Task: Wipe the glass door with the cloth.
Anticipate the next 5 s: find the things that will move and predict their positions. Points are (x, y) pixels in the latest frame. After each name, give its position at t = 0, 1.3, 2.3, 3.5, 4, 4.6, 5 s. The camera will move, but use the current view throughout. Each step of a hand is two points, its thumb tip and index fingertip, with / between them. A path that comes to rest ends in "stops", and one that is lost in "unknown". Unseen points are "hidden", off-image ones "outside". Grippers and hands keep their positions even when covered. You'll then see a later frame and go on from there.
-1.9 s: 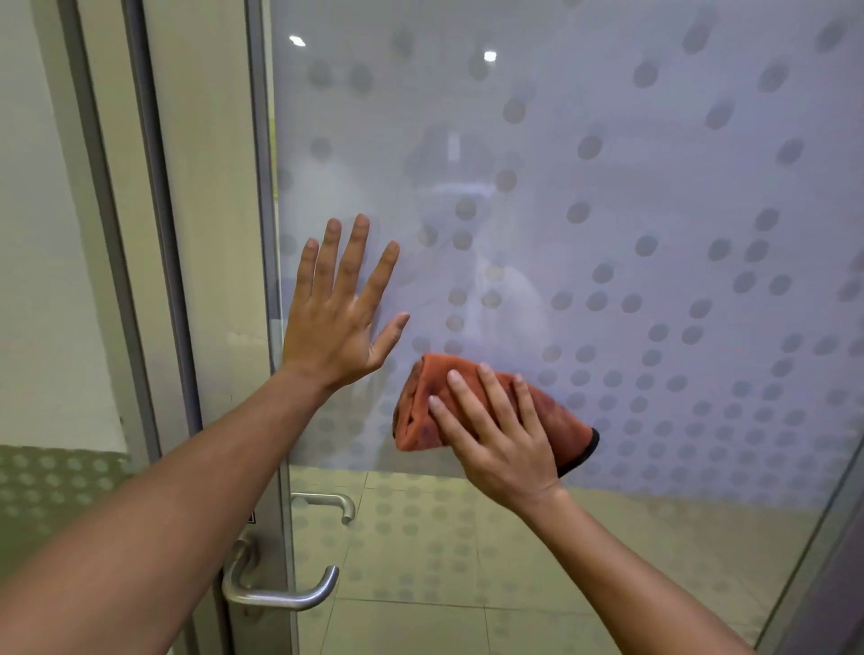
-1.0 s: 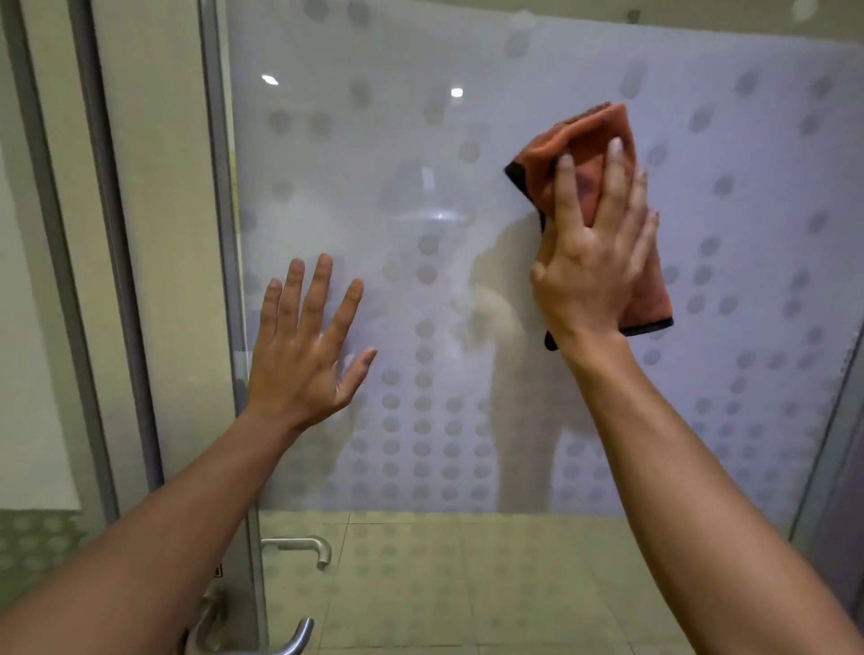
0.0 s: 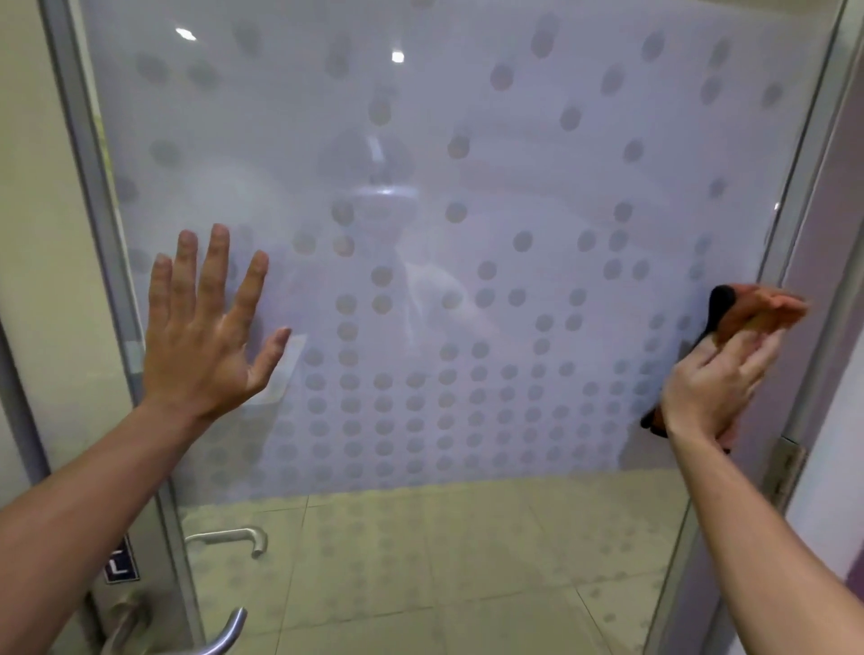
orange cloth with black trim: (729, 354) (362, 529) (387, 225) (344, 252) (345, 332) (373, 372) (466, 330)
left hand: (285, 319)/(255, 245) (282, 316)/(254, 242) (286, 319)/(257, 244) (278, 345)/(230, 265) (269, 371)/(238, 298) (259, 388)/(240, 319) (260, 387)/(239, 321)
right hand: (715, 342)/(753, 327) (334, 556)/(306, 505) (366, 257)/(328, 162) (313, 276)/(263, 214) (327, 355)/(275, 307) (363, 389)/(316, 351) (451, 347)/(430, 296)

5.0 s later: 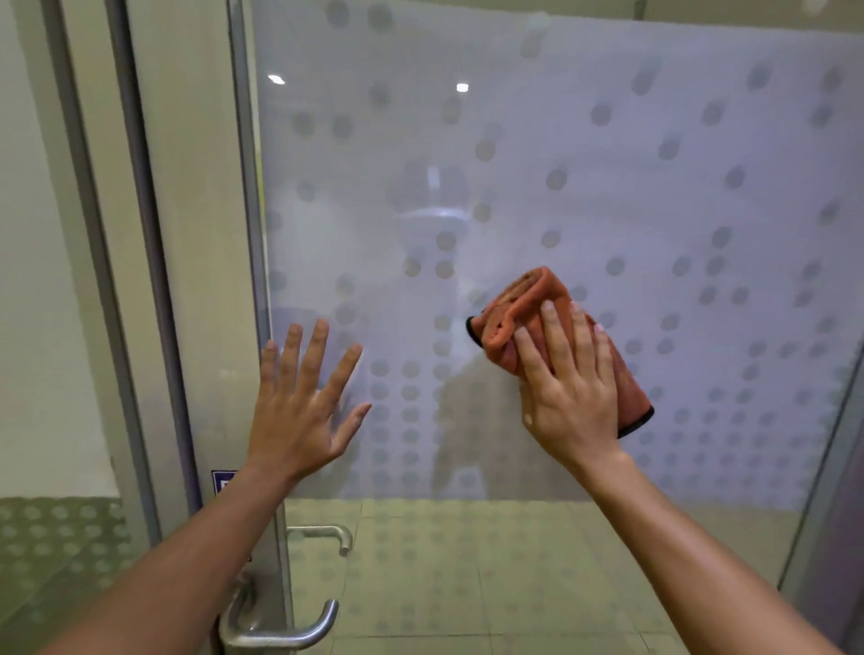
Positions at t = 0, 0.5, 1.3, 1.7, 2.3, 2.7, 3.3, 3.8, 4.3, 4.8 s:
orange cloth with black trim: (558, 351) (776, 341) (603, 354) (526, 494) (429, 592) (433, 631) outside outside hidden hidden
left hand: (364, 396)/(351, 335) (364, 396)/(351, 333) (366, 396)/(350, 336) (365, 404)/(351, 340) (335, 526)/(334, 451) (340, 580)/(331, 502) outside outside unknown
right hand: (539, 367)/(524, 318) (736, 352)/(803, 298) (558, 389)/(560, 322) (535, 515)/(480, 477) outside/(399, 580) outside/(391, 624) outside outside unknown

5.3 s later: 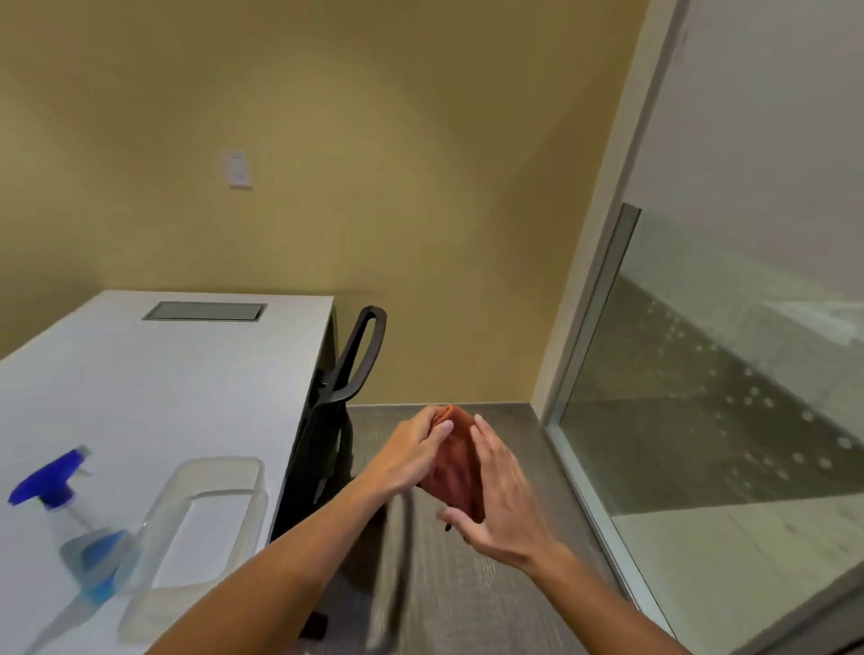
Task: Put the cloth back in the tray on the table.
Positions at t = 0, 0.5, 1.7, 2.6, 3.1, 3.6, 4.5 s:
orange cloth with black trim: (454, 462) (379, 427) (226, 467) (228, 482) (239, 493) (232, 500) (222, 498)
left hand: (449, 416)/(456, 421) (363, 387)/(379, 389) (175, 450)/(161, 434) (193, 461)/(175, 450) (212, 473)/(199, 455) (224, 491)/(226, 461) (208, 514)/(209, 474)
right hand: (433, 506)/(471, 422) (400, 460)/(411, 404) (229, 503)/(205, 467) (213, 508)/(198, 464) (208, 502)/(214, 469) (208, 520)/(215, 482) (210, 527)/(211, 479)

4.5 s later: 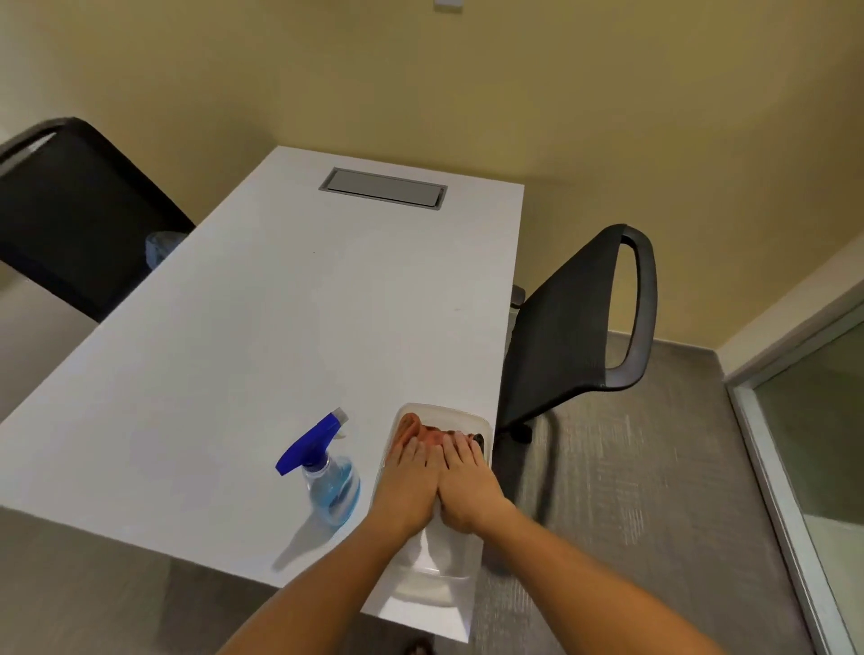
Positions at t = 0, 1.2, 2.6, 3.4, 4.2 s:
spray bottle with blue trigger head: (327, 477) (327, 477) (394, 432) (441, 500) (430, 514)
left hand: (436, 478)/(433, 429) (393, 528)/(366, 515) (366, 526)/(374, 522) (367, 529)/(372, 521) (370, 530)/(376, 530)
right hand: (439, 494)/(436, 434) (376, 517)/(377, 439) (363, 438)/(393, 426) (411, 502)/(449, 513) (397, 522)/(446, 506)

